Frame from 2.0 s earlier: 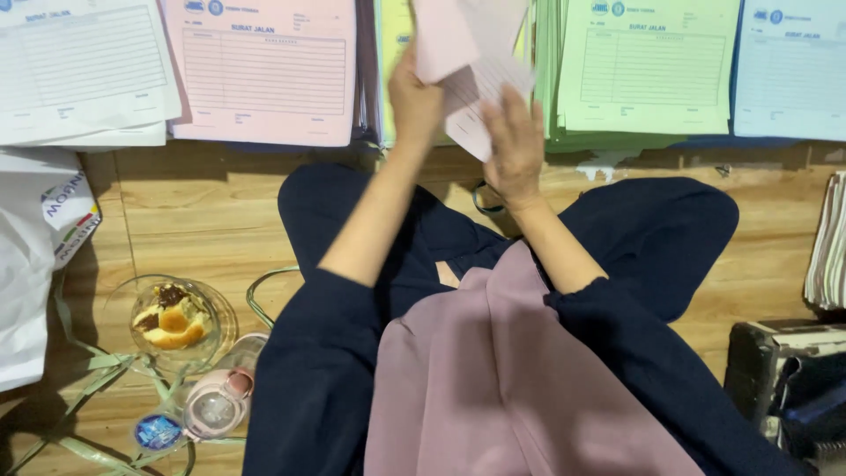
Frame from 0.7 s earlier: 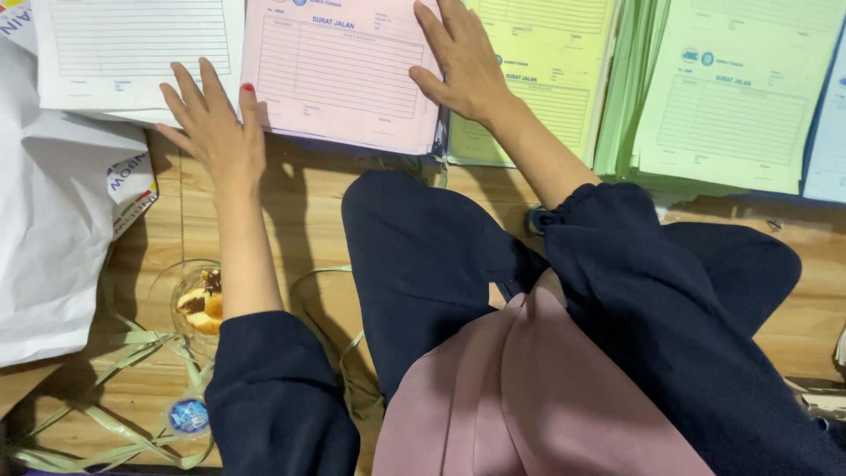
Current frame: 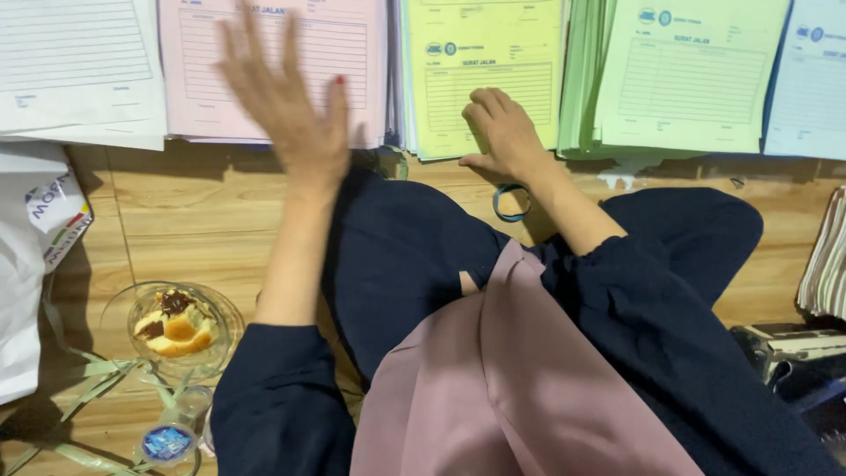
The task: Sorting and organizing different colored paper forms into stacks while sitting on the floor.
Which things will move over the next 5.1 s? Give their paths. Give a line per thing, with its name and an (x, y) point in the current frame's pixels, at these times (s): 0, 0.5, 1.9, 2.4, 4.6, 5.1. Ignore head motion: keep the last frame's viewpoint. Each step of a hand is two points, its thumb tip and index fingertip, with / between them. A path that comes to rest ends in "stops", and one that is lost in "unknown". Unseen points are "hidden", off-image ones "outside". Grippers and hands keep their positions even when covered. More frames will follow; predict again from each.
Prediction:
yellow form sheet: (484, 56) (485, 56) (508, 75) (508, 76) hidden hidden
left hand: (344, 70)/(289, 19) (448, 133)/(435, 131) (457, 131)/(452, 128) (460, 136)/(452, 128) (415, 148)/(400, 134) (408, 150)/(394, 135)
right hand: (462, 161)/(469, 113) (481, 130)/(488, 124) (468, 164)/(475, 128) (474, 151)/(475, 133) unknown

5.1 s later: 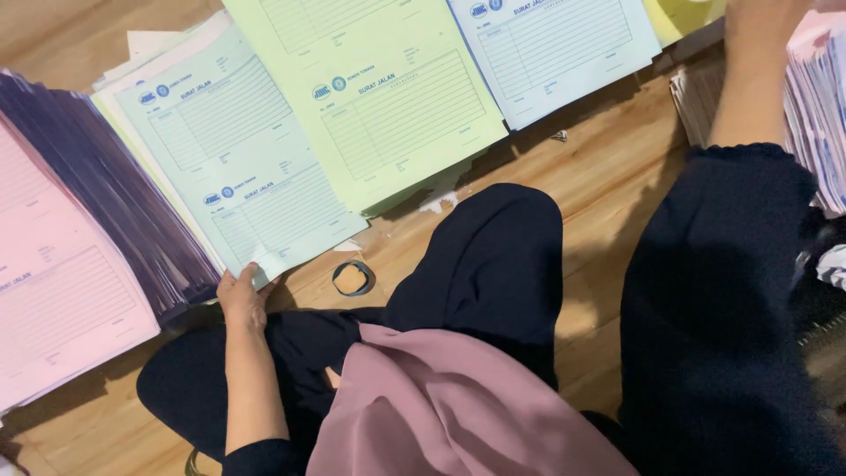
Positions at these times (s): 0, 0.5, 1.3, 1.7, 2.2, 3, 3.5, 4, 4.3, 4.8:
blue form sheet: (235, 156) (235, 156) (235, 156) (257, 189) (257, 183) (486, 108) (519, 93) (539, 33) (537, 32) (542, 40)
left hand: (251, 266)/(239, 257) (251, 270)/(241, 260) (228, 246)/(243, 241) (229, 250)/(248, 241) (237, 251)/(249, 243) (242, 257)/(243, 251) (241, 262)/(242, 254) (241, 265)/(248, 255) stops

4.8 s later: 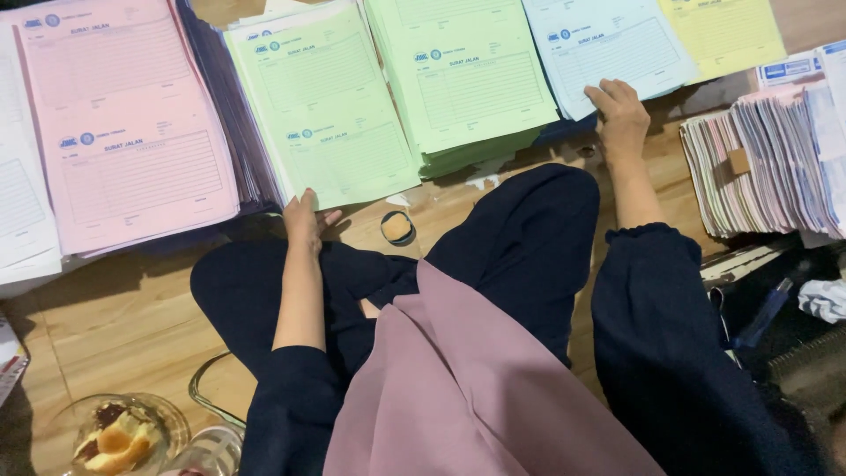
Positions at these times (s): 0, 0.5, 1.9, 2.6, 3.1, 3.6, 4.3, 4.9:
blue form sheet: (608, 42) (612, 50) (606, 77) stops
green form sheet: (324, 108) (324, 108) hidden (466, 90) (471, 95) stops
left hand: (308, 193)/(315, 190) (308, 193)/(315, 190) (307, 190)/(315, 183) (340, 207)/(332, 173) (328, 196)/(328, 190) (332, 193)/(333, 194) (329, 201)/(323, 201) (399, 245)/(392, 215)

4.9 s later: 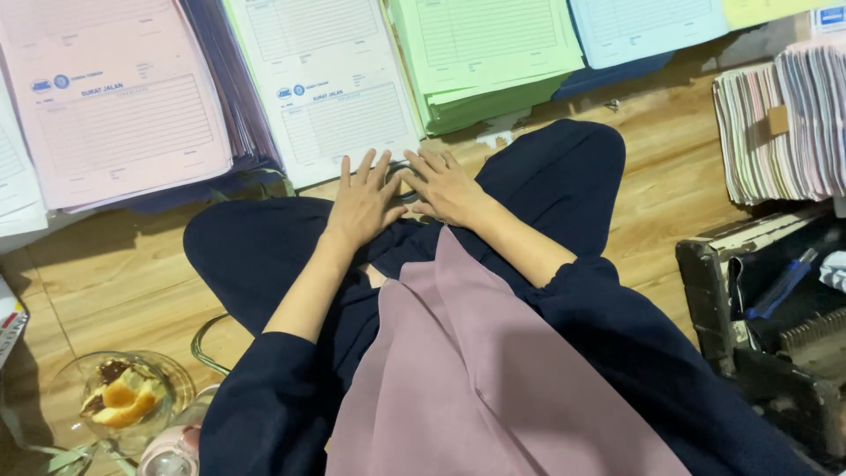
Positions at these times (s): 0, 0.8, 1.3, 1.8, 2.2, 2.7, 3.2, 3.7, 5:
left hand: (406, 207)/(399, 173) (353, 158)/(353, 152) (355, 144)/(345, 150) (320, 119)/(285, 92) (376, 147)/(367, 137) (374, 151)/(369, 146) (369, 142)/(354, 144) (325, 116)/(309, 116) (365, 147)/(356, 147)
right hand: (414, 208)/(406, 173) (404, 175)/(418, 169) stops

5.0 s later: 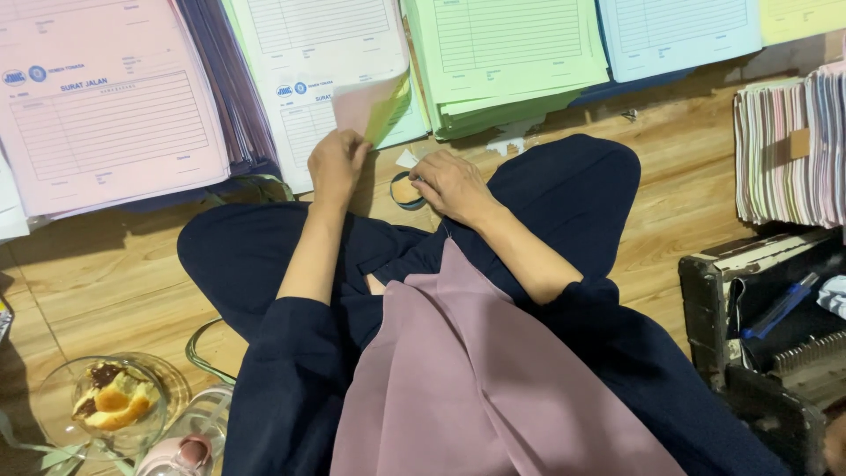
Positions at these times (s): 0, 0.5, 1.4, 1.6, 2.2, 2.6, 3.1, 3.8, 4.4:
white-topped bundle of multicolored forms: (328, 77) (303, 58) (325, 70) (324, 69) (324, 70) (322, 70) (321, 61) (311, 60) (332, 79)
left hand: (369, 148)/(359, 147) (305, 118)/(263, 87) (360, 138)/(356, 136) (359, 142)/(349, 141) (356, 117)/(362, 103) (366, 146)/(364, 146) (345, 130)/(334, 125) (325, 123)/(311, 97) (358, 144)/(359, 107)
right hand: (413, 183)/(419, 180) (418, 181)/(417, 174) (414, 182)/(419, 178) (413, 182)/(419, 178) (412, 181)/(416, 176) (413, 181)/(417, 176) (414, 182)/(419, 178) (410, 180)/(409, 163) (413, 104)/(413, 114)

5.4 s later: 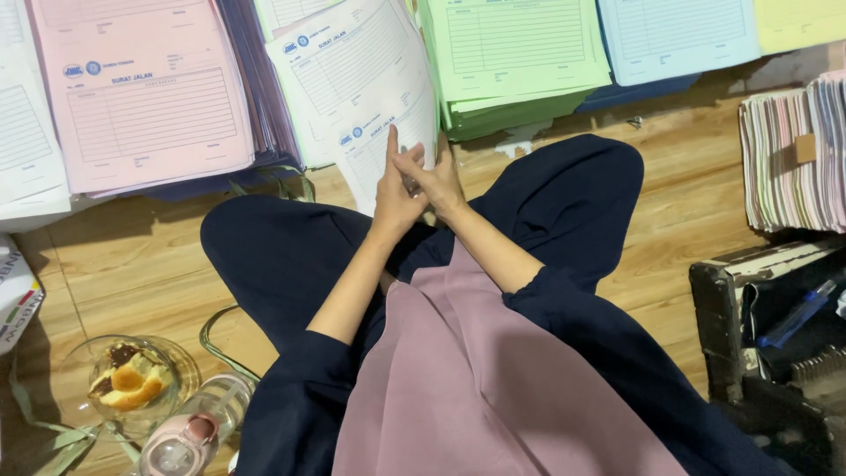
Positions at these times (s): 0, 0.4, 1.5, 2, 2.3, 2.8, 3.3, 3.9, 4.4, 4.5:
white-topped bundle of multicolored forms: (360, 99) (389, 94) outside outside (522, 12) (488, 55) (383, 77) (348, 93) (341, 99) (335, 99)
left hand: (436, 188)/(389, 130) (388, 140)/(343, 88) outside outside outside (425, 88)/(430, 91) (326, 115)/(321, 112) (323, 145)/(279, 117) (395, 134)/(395, 146) (385, 139)/(387, 151)
right hand: (383, 159)/(424, 123) (457, 124)/(461, 95) outside outside outside (519, 119)/(532, 118) (451, 146)/(463, 133) (424, 143)/(425, 147) (404, 160)/(419, 154) (396, 165)/(415, 159)

